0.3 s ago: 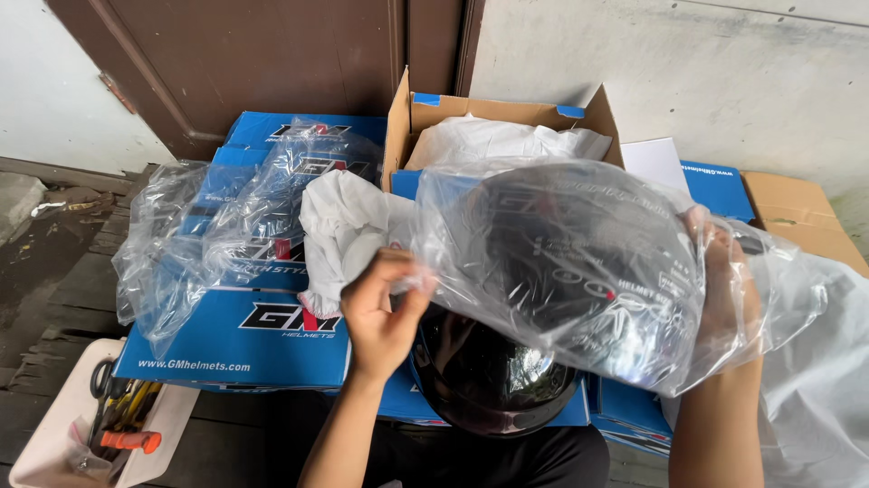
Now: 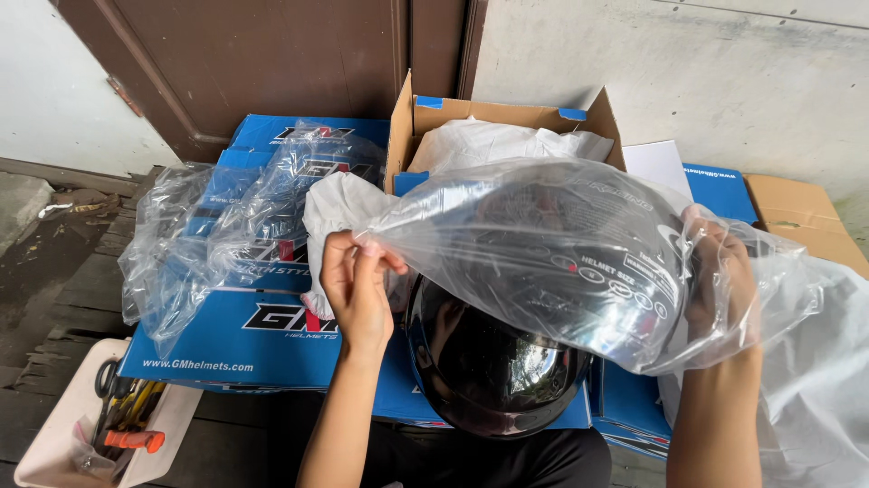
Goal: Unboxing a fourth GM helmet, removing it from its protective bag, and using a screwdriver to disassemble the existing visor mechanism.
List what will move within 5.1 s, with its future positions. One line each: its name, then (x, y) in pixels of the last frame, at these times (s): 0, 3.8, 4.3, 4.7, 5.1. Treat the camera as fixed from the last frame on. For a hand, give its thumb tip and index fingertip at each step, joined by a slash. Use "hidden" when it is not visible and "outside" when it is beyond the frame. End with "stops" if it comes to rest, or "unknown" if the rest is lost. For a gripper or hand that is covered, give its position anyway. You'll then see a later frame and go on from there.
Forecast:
clear plastic bag: (570, 258) (230, 216) stops
tinted helmet visor: (570, 263) (622, 271) (349, 319) (289, 304) (309, 311)
left hand: (373, 245)/(369, 244) (310, 269)/(285, 238) (274, 349)/(304, 343) (227, 317)/(247, 315) (254, 301)/(278, 291)
right hand: (690, 220)/(700, 255) (772, 291)/(758, 287) (396, 443)/(418, 388) (513, 397)/(510, 388) (563, 345)/(580, 307)

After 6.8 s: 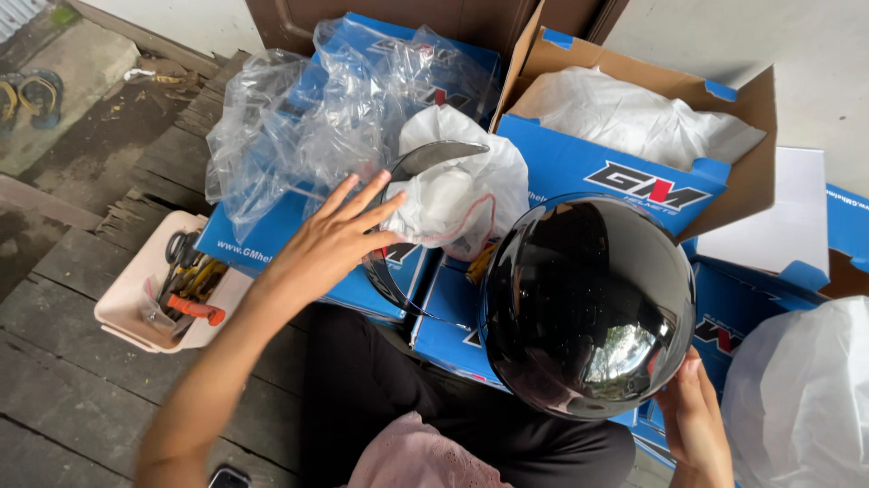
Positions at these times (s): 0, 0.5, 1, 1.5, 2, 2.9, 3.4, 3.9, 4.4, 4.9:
tinted helmet visor: (394, 230) (312, 159) (366, 210) stops
yellow-handled screwdriver: (481, 263) (481, 263) (481, 263) (478, 257) (417, 287) (423, 289) (561, 373) (699, 394) (734, 403) (740, 400)
left hand: (347, 240)/(402, 241) (355, 221)/(340, 223) (455, 222)/(459, 240) (459, 270)/(464, 264) (389, 303)/(410, 305) (389, 311)/(416, 309) (529, 424)/(530, 388) (587, 293)/(609, 221) (594, 325)/(625, 252) outside/(638, 484)
right hand: (689, 355)/(656, 326) (694, 347)/(663, 326) (700, 348)/(671, 322) (727, 366)/(726, 337) (561, 395)/(580, 298) (628, 364)/(658, 282) (594, 401)/(604, 375) (662, 370)/(688, 353) (704, 371)/(712, 363) (710, 373)/(714, 359)

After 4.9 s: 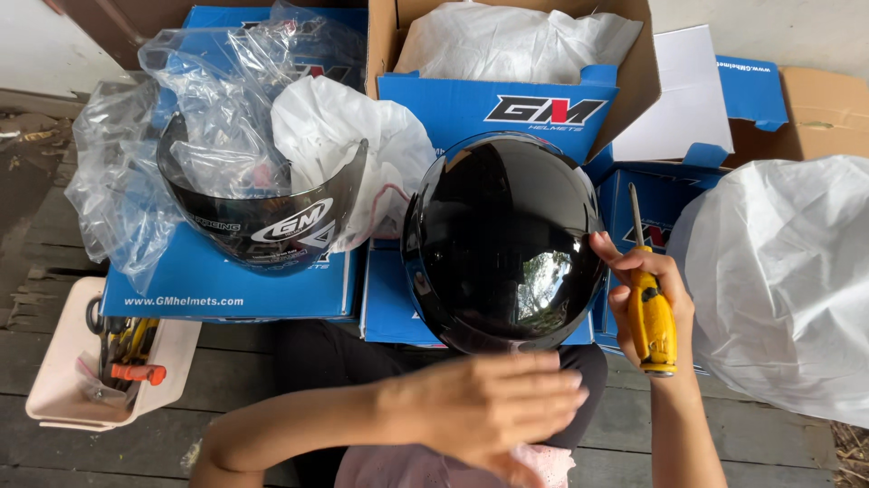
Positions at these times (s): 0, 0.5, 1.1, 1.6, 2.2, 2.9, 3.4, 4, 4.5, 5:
glossy black helmet: (505, 244) (505, 244) (505, 244) (505, 244) (504, 247) (445, 228) (460, 229) (470, 240) (482, 237) (484, 243)
yellow-handled screwdriver: (649, 305) (645, 303) (641, 305) (638, 301) (646, 269) (569, 284) (650, 276) (657, 134) (664, 122) (641, 129)
small silver screw: hidden hidden hidden hidden hidden (440, 155) (440, 155) (440, 155) (527, 216) (528, 217)
left hand: outside/(574, 415) (447, 449)/(487, 417) (479, 394)/(442, 318) (525, 415)/(517, 349) (410, 288)/(398, 257) (480, 271)/(414, 190) (522, 296)/(469, 220) (514, 302)/(479, 230) (525, 296)/(495, 226) (545, 301)/(496, 225)
right hand: (617, 288)/(620, 272) (614, 290)/(617, 272) (608, 287)/(613, 275) (606, 281)/(614, 268) (618, 253)/(625, 240) (550, 267)/(541, 246) (635, 264)/(625, 244) (610, 110)/(728, 70) (598, 120)/(722, 58) (669, 107)/(681, 39)

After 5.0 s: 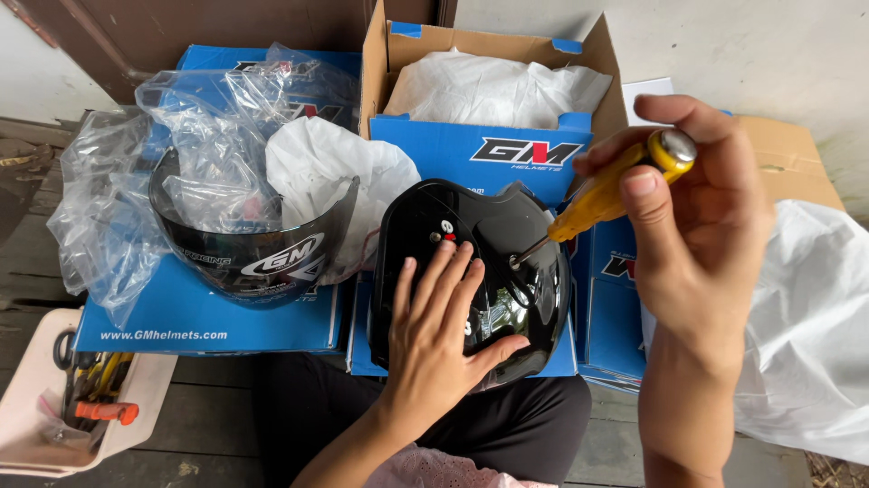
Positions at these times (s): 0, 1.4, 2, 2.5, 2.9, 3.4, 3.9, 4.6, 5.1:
yellow-handled screwdriver: (614, 190) (615, 183) (611, 191) (616, 166) (613, 192) (615, 171) (617, 178) stops
left hand: (531, 338)/(483, 265) (527, 323)/(487, 258) (529, 322)/(487, 257) (529, 322)/(485, 259) (531, 323)/(488, 259) (529, 321)/(486, 258) (530, 319)/(487, 258) (535, 322)/(498, 250) (536, 296)/(497, 266)
right hand: (637, 173)/(645, 113) (630, 178)/(645, 117) (589, 143)/(610, 152) (618, 170)/(623, 102) (607, 166)/(621, 131) (607, 183)/(627, 119) (560, 137)/(616, 139) (559, 180)/(622, 113) (600, 202)/(634, 124)

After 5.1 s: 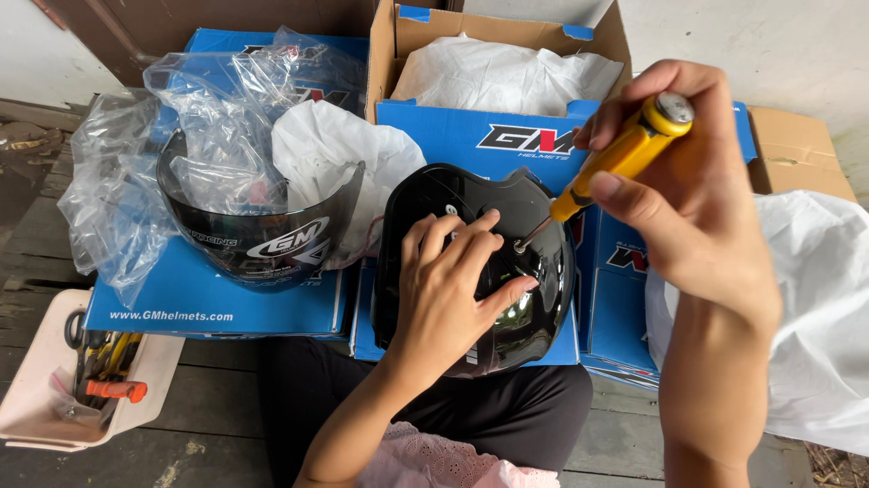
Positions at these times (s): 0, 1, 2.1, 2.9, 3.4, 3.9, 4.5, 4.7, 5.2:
yellow-handled screwdriver: (616, 160) (604, 173) (626, 181) (619, 166) (603, 169) (619, 166) (573, 247) (552, 258) (538, 253)
left hand: (535, 280)/(497, 250) (532, 277)/(505, 230) (532, 278)/(504, 231) (531, 277)/(503, 228) (530, 275)/(506, 229) (530, 277)/(512, 237) (532, 279)/(500, 219) stops
right hand: (600, 181)/(637, 102) (565, 152)/(608, 128) (582, 154)/(673, 123) (578, 151)/(633, 122) (586, 131)/(608, 109) (634, 163)/(639, 113) (524, 261)/(530, 231) (520, 256)/(524, 251) (525, 270)/(528, 258)

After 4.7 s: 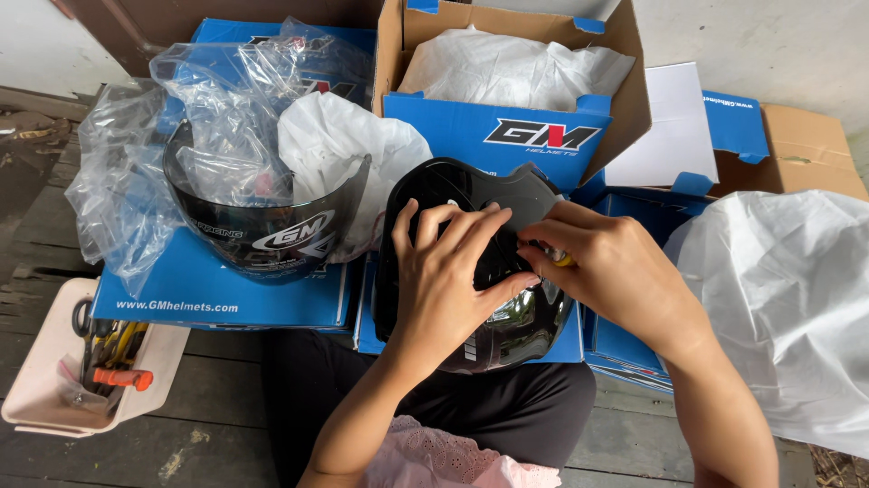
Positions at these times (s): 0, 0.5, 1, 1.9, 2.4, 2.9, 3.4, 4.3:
yellow-handled screwdriver: (558, 255) (544, 249) (542, 248) (643, 184) (618, 164) (618, 189) (615, 167) (631, 175)
left hand: (538, 274)/(508, 214) (542, 280)/(504, 212) (544, 287)/(499, 208) (543, 285)/(515, 222) (546, 286)/(519, 221) (544, 279)/(516, 219) (546, 289)/(512, 220) (532, 262)/(524, 237)
right hand: (526, 252)/(530, 248) (530, 267)/(534, 255) (534, 263)/(523, 244) (789, 69)/(776, 52) (572, 125)/(655, 121) (623, 108)/(623, 101) (629, 194)/(656, 95) (640, 206)/(651, 126)

